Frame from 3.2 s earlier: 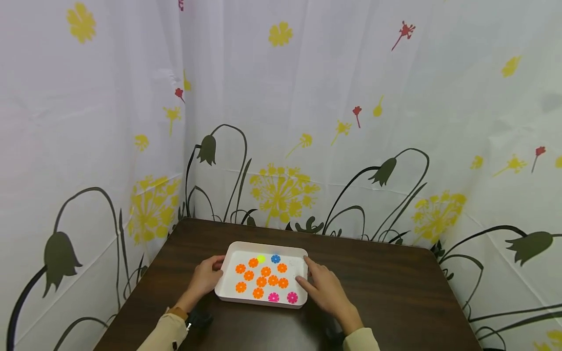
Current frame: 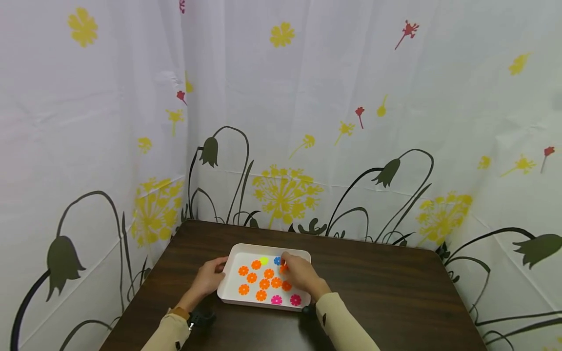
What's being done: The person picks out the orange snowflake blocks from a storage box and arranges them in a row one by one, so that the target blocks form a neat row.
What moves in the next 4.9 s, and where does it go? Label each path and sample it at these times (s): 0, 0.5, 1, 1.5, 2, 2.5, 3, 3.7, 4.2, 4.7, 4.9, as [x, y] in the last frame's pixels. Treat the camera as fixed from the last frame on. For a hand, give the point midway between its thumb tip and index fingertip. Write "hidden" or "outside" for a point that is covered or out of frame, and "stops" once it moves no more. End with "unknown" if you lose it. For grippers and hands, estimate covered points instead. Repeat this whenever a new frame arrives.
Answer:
orange snowflake block: [284, 268] [300, 262] [309, 260] [317, 264] [323, 274] [329, 277] stops
right hand: [272, 268] [288, 261] [297, 258] [306, 260] [312, 270] [318, 273] [318, 273] [315, 263] [294, 259] [278, 262] [272, 266]

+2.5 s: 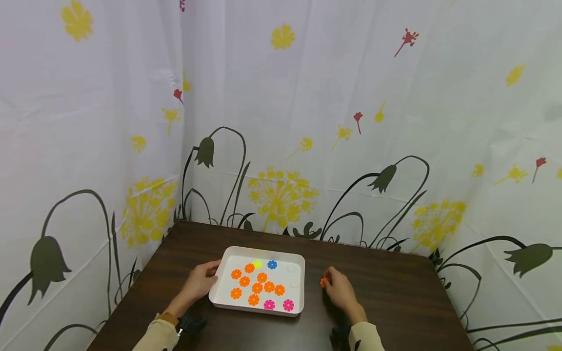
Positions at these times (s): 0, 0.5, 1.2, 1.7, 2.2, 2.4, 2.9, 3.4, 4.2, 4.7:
right hand: [312, 277] [312, 278] [309, 267] [289, 263] [272, 266] [267, 270] [263, 279] [266, 289] stops

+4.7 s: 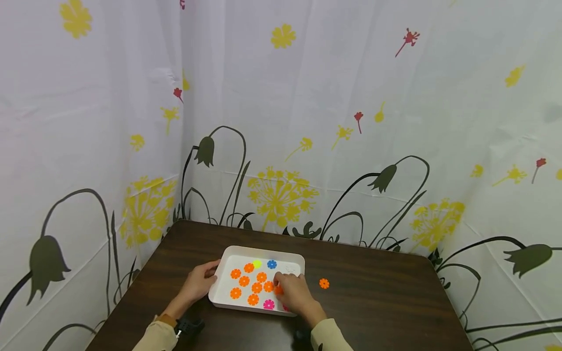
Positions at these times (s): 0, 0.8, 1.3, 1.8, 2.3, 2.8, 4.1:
orange snowflake block: [278, 290] [290, 273] [318, 271] [333, 278] [340, 283] stops
right hand: [264, 289] [276, 273] [303, 268] [319, 274] [326, 279] [325, 280] [329, 275]

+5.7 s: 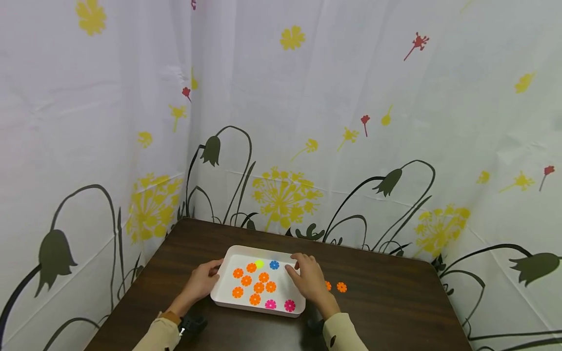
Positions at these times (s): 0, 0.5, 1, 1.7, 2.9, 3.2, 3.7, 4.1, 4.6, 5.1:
orange snowflake block: [270, 287] [270, 287] [270, 287] [271, 287] [275, 279] [285, 272] [301, 272] [315, 272] [327, 271] [337, 274]
right hand: [278, 261] [266, 268] [260, 285] [258, 287] [262, 277] [272, 270] [289, 269] [302, 268] [314, 267] [323, 269]

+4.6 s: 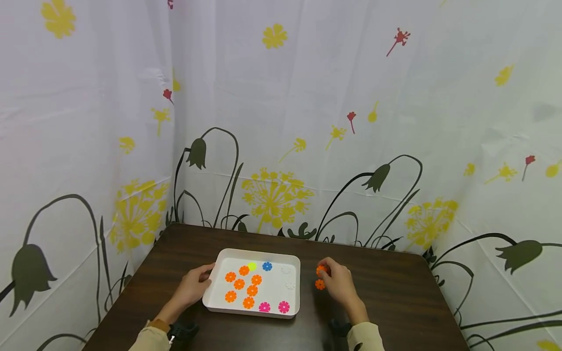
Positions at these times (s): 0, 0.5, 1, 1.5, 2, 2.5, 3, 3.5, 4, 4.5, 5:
orange snowflake block: [321, 270] [330, 272] [338, 272] [346, 277] [349, 282] [349, 287] stops
right hand: [307, 266] [316, 268] [324, 269] [332, 273] [335, 278] [336, 283] [336, 282] [336, 281] [328, 272] [311, 268] [300, 270]

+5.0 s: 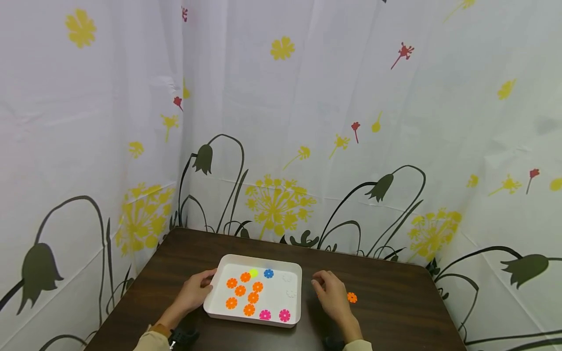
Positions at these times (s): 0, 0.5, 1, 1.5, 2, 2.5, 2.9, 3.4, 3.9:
right hand: [302, 277] [288, 278] [271, 280] [259, 280] [250, 284] [248, 283] [247, 280] [245, 285] [248, 288]

